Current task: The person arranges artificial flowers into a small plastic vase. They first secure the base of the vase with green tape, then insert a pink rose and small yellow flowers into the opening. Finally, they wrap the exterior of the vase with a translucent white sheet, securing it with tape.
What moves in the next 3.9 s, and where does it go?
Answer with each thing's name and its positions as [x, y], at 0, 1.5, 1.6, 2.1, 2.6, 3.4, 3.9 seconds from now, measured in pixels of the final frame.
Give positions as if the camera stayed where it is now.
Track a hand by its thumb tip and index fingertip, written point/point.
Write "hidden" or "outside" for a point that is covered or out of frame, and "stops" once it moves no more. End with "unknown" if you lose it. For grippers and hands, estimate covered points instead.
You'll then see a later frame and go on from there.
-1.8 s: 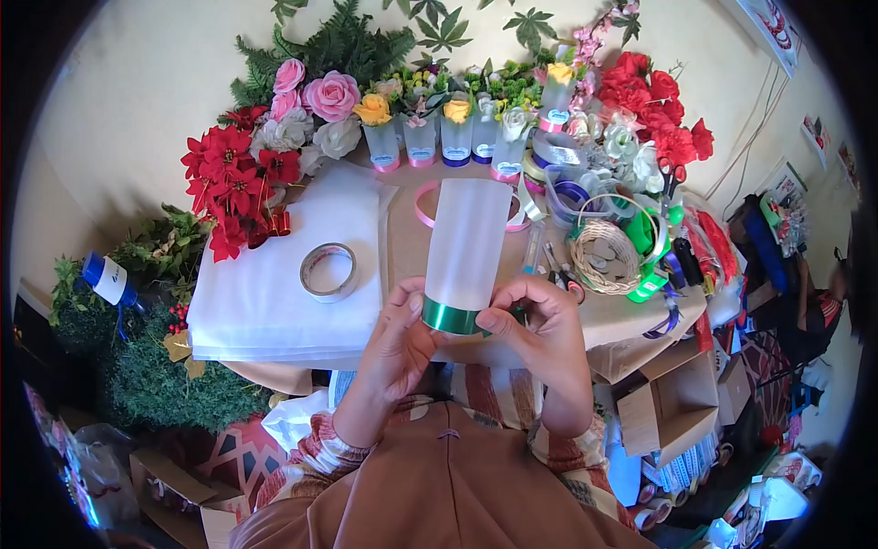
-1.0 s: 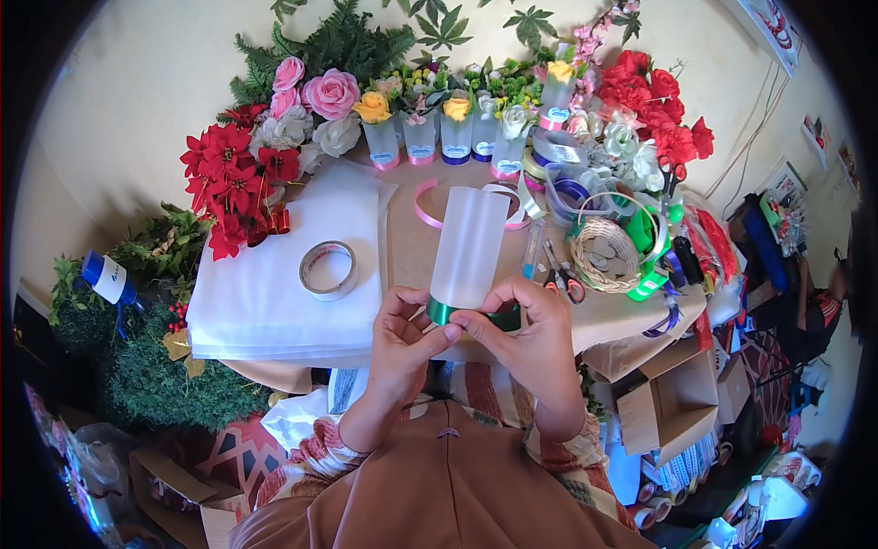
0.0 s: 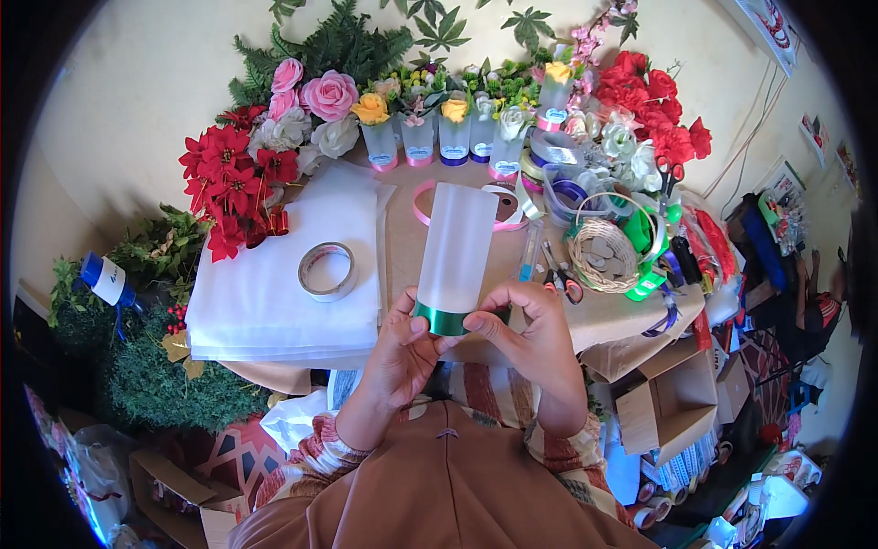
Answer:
left hand: [420, 315]/[431, 291] [407, 313]/[463, 288] [405, 313]/[463, 290] [417, 308]/[458, 291] [439, 326]/[423, 306] [442, 327]/[417, 309] [443, 323]/[420, 299]
right hand: [465, 320]/[480, 317] [459, 334]/[488, 310] [458, 337]/[488, 309] [467, 330]/[492, 312] [467, 326]/[497, 312] [464, 326]/[492, 314] [470, 321]/[486, 312]

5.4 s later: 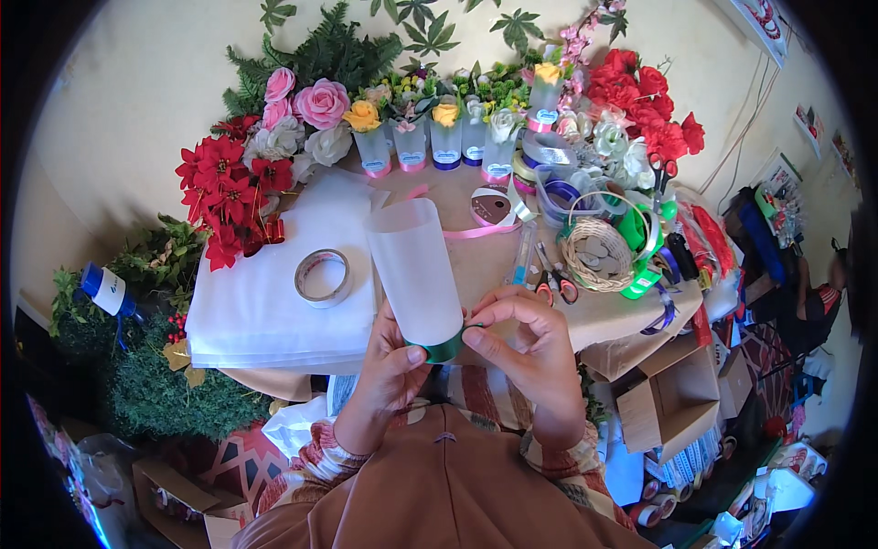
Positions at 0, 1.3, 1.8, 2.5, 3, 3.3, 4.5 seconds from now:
translucent plastic vase with green ribbon base: [417, 280] [417, 275] [428, 276] [457, 263] [449, 259] [462, 261] [457, 265]
left hand: [418, 348]/[437, 299] [426, 350]/[442, 299] [425, 351]/[453, 302] [427, 315]/[430, 296] [429, 311]/[422, 293] [434, 310]/[435, 297] [446, 310]/[430, 290]
right hand: [467, 339]/[473, 326] [450, 346]/[474, 321] [441, 354]/[462, 296] [450, 338]/[471, 291] [452, 326]/[478, 286] [457, 318]/[482, 279] [465, 309]/[483, 252]

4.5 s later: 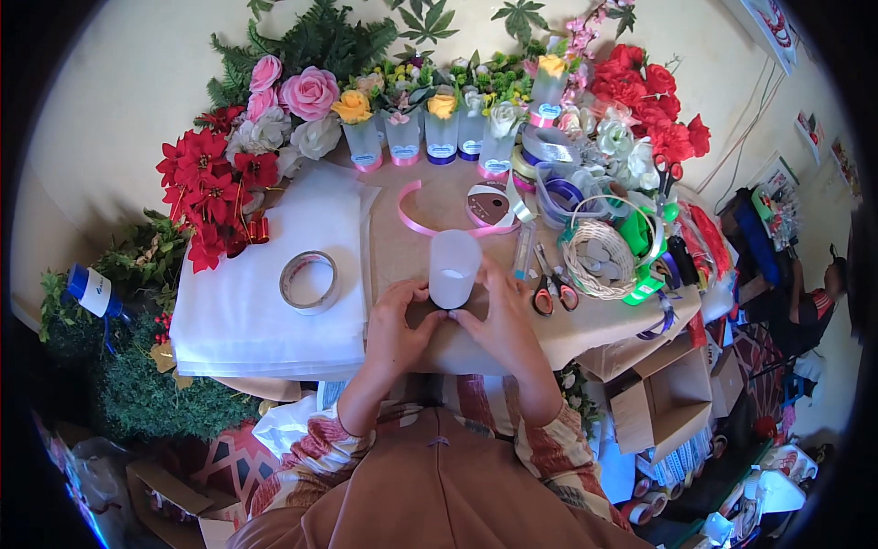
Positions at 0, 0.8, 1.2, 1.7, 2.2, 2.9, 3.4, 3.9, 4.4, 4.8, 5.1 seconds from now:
pale pink rose sprig with yellow and green buds: hidden hidden hidden hidden hidden [596, 418] [553, 279] [449, 238] [444, 247] [456, 261] [472, 299]
left hand: [440, 316]/[423, 294] [450, 316]/[423, 270] [424, 303]/[399, 262] [414, 290]/[397, 251] [413, 291]/[387, 249] [429, 347]/[399, 324] [507, 349]/[514, 331] [464, 286]/[472, 291] [467, 304]/[476, 304] [468, 316]/[476, 307] [459, 337]/[473, 324]
right hand: [460, 314]/[480, 255] [496, 318]/[501, 314] [553, 313]/[560, 310] [587, 450]/[592, 449] [531, 482]/[545, 486] [595, 450]/[588, 447] [552, 347]/[535, 340] [499, 344]/[473, 349] [481, 349]/[470, 348] [475, 347]/[465, 351] [477, 344]/[474, 345]

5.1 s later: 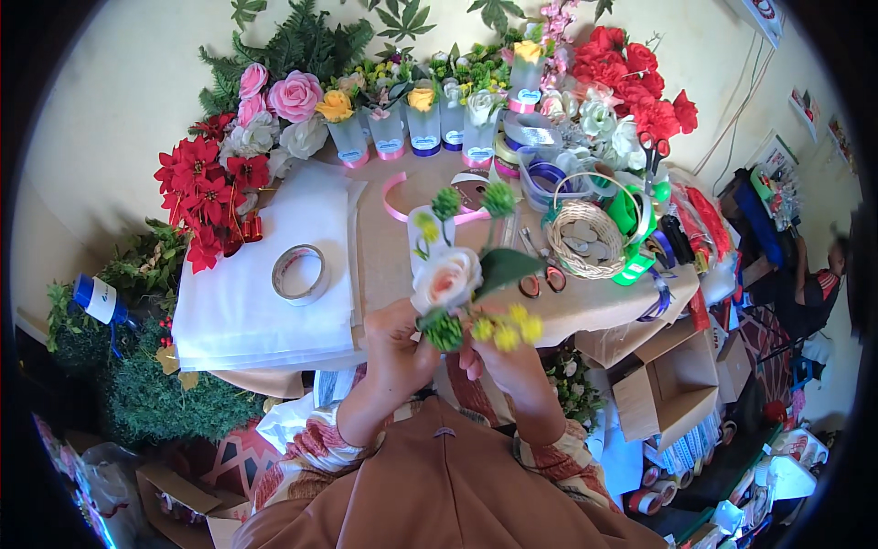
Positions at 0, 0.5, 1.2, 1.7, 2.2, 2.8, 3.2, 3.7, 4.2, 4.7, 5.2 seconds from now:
pale pink rose sprig with yellow and green buds: [453, 281] [483, 340] [417, 252] [420, 252] [463, 270] [471, 281] [472, 281] [467, 278] [442, 254] [440, 256] [433, 255]
left hand: [441, 320]/[453, 306] [454, 344]/[460, 321] [434, 298]/[443, 294] [436, 303]/[444, 299] [449, 308]/[452, 306] [451, 313]/[456, 310] [447, 313]/[452, 312] [450, 311]/[448, 313] [447, 308]/[455, 312] [446, 314]/[451, 310] [442, 307]/[445, 306]
right hand: [461, 327]/[459, 328] [486, 345]/[471, 324] [454, 342]/[457, 337] [450, 340]/[448, 327] [464, 335]/[455, 315] [457, 331]/[459, 313] [454, 339]/[457, 318] [454, 336]/[458, 315] [448, 354]/[445, 340] stops

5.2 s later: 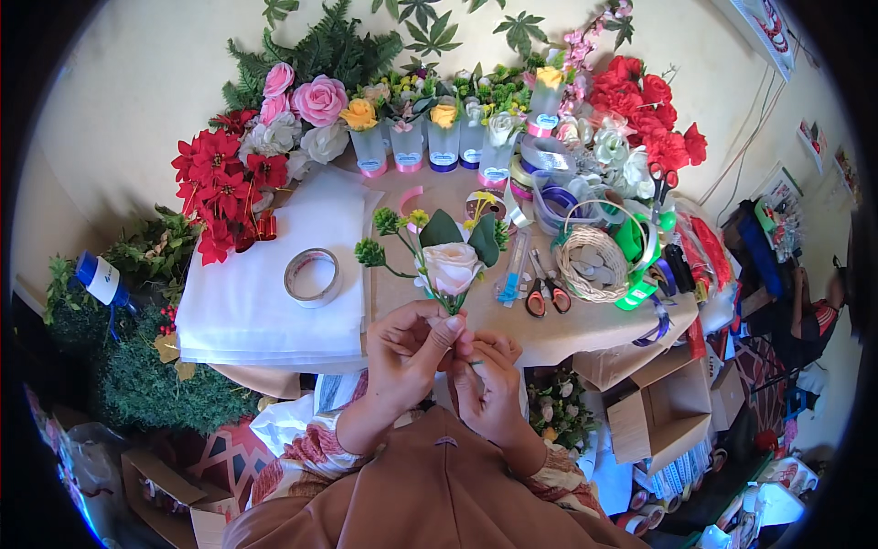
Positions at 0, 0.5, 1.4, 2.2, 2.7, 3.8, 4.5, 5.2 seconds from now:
pale pink rose sprig with yellow and green buds: [449, 269] [422, 246] [419, 244] [435, 260] [438, 264] [378, 247] [356, 274] [379, 320]
left hand: [456, 320]/[458, 319] [436, 297]/[441, 300] [436, 303]/[441, 303] [447, 313]/[449, 316] [448, 314]/[448, 315] [411, 291]/[417, 291] [405, 304]/[404, 300] [417, 319]/[420, 314]
right hand: [454, 363]/[454, 350] [467, 355]/[469, 334] [460, 354]/[463, 336] [470, 349]/[433, 336] [467, 339]/[462, 338] [442, 345]/[444, 336] [444, 335]/[446, 329] [435, 325]/[436, 326]

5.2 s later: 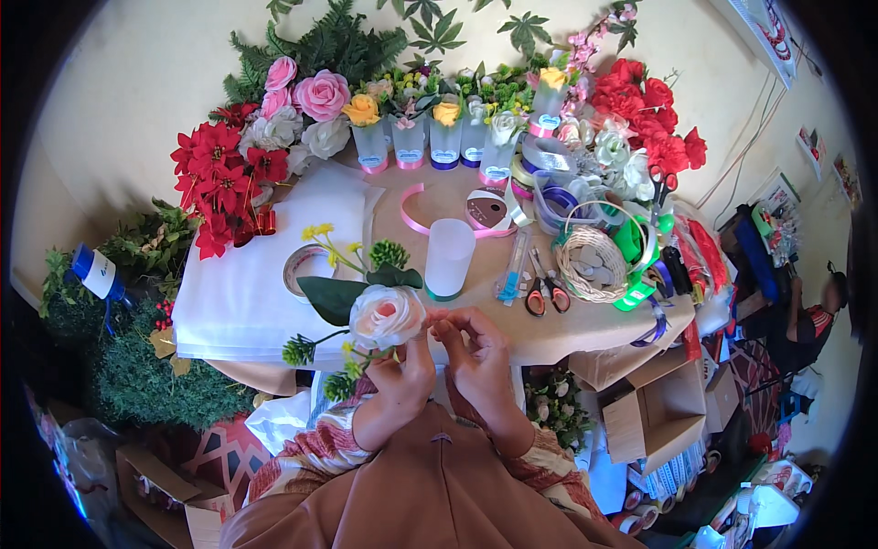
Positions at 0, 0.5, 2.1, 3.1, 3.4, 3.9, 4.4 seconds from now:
pale pink rose sprig with yellow and green buds: [380, 317] [335, 251] [328, 282] [342, 332] [332, 360] [372, 413] [437, 432]
left hand: [419, 316]/[421, 311] [415, 296]/[417, 280] [410, 305]/[415, 292] [429, 359]/[432, 326] [439, 343]/[445, 329] [443, 334]/[445, 325] [448, 330]/[452, 318]
right hand: [436, 323]/[437, 323] [451, 325]/[456, 311] [464, 332]/[470, 319] [484, 337]/[484, 323] [473, 335]/[470, 321] [473, 324]/[472, 311] [466, 321]/[468, 309]

